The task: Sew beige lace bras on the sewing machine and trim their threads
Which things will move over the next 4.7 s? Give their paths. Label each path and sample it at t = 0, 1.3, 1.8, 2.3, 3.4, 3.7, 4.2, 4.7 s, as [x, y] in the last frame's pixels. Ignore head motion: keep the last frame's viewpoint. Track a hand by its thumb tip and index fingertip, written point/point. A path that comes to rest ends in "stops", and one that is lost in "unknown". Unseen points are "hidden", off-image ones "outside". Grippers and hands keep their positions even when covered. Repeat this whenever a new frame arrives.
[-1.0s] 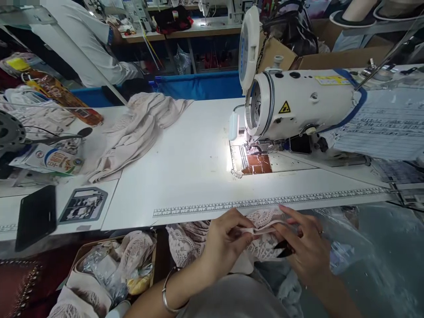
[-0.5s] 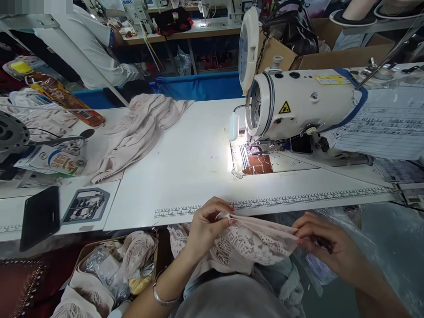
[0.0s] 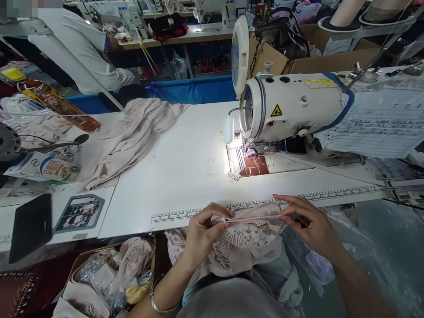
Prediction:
beige lace bra: [246, 238] [247, 237] [247, 243] [247, 249] [268, 249] [263, 249] [262, 249] [255, 247]
black thread snips: [299, 219] [306, 218] [301, 226] [295, 234] hidden hidden hidden [289, 233]

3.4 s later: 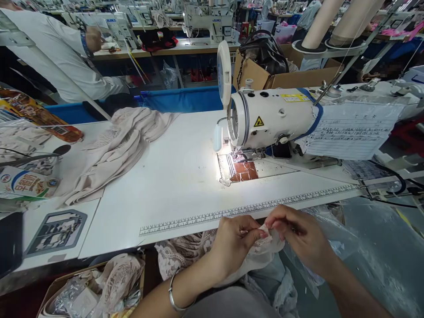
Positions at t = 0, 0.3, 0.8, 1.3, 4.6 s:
beige lace bra: [258, 253] [254, 253] [253, 253] [247, 253] [202, 189]
left hand: [263, 228]/[262, 235] [266, 225]/[265, 232] [262, 228]/[262, 236] [260, 219]/[259, 227] [212, 212]/[219, 209]
right hand: [273, 219]/[270, 230] [276, 216]/[266, 227] [260, 219]/[262, 224] [262, 239]/[255, 227] unknown

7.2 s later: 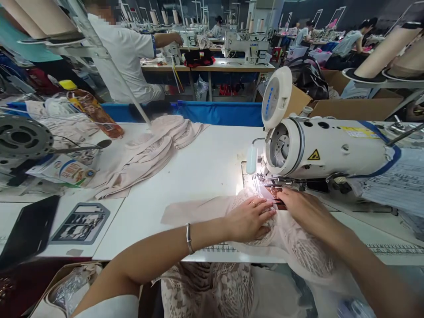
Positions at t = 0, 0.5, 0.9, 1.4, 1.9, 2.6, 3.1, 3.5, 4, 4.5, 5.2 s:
beige lace bra: [275, 231] [272, 230] [273, 233] [272, 231] [273, 232] [271, 231] [272, 232] [272, 230] [268, 221] [267, 224] [264, 216]
black thread snips: [266, 214] [271, 195] [267, 199] [265, 201] [266, 201] [265, 202] [266, 201] [268, 201] [264, 196] [280, 222] [273, 204]
left hand: [271, 228]/[275, 211] [267, 212]/[262, 194] [267, 214]/[263, 200] [266, 215]/[262, 198] [265, 215]/[262, 198] [265, 212]/[262, 191] [265, 209]/[262, 191] [259, 213]/[264, 202] [253, 198]/[251, 201] [263, 218]/[258, 209] [265, 216]/[258, 205]
right hand: [284, 202]/[286, 208] [268, 193]/[271, 198] [269, 194]/[266, 196] [268, 196]/[262, 189] [269, 197]/[262, 190] [272, 200]/[261, 188] [272, 197]/[263, 188] [271, 197]/[262, 188] [269, 191]/[262, 192] [275, 213]/[281, 225] [282, 206]/[263, 189]

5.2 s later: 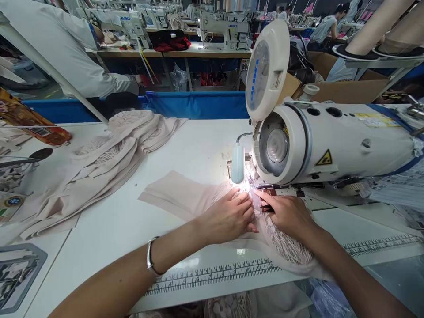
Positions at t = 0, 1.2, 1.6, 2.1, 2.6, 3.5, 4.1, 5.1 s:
beige lace bra: [258, 225] [257, 219] [258, 218] [259, 213] [256, 207] [253, 203] [260, 216] [259, 215]
black thread snips: [267, 208] [273, 206] [277, 215] [272, 206] [275, 208] [273, 205] hidden [274, 206]
left hand: [259, 228]/[250, 213] [257, 222]/[250, 206] [258, 222]/[252, 204] [258, 220]/[252, 201] [257, 220]/[251, 199] [236, 193]/[243, 197] [259, 217]/[252, 199] [247, 210]/[253, 194]
right hand: [277, 209]/[255, 191] [274, 201]/[258, 194] [288, 213]/[259, 200] [283, 204]/[258, 192] [286, 203]/[260, 196] [279, 204]/[258, 192] [265, 195]/[270, 195] [283, 205]/[257, 192]

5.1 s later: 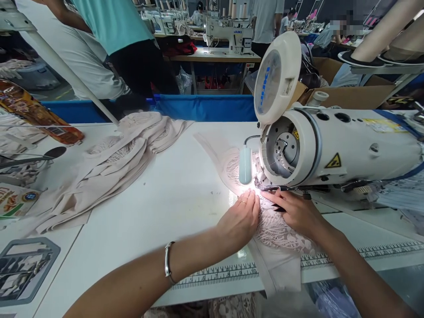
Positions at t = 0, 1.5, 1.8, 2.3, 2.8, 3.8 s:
beige lace bra: [264, 216] [249, 226] [241, 217] [236, 217] [231, 212] [229, 203]
left hand: [252, 212]/[258, 196] [257, 212]/[257, 217] [258, 206]/[253, 207] [252, 201]/[250, 205] [249, 201]/[254, 201] [254, 203]/[252, 196]

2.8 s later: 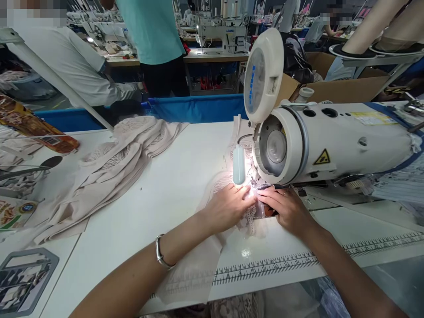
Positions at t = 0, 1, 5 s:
beige lace bra: [229, 212] [226, 203] outside
left hand: [247, 200]/[251, 200] [252, 203]/[250, 196] outside
right hand: [281, 202]/[256, 198] [281, 201]/[258, 199] outside

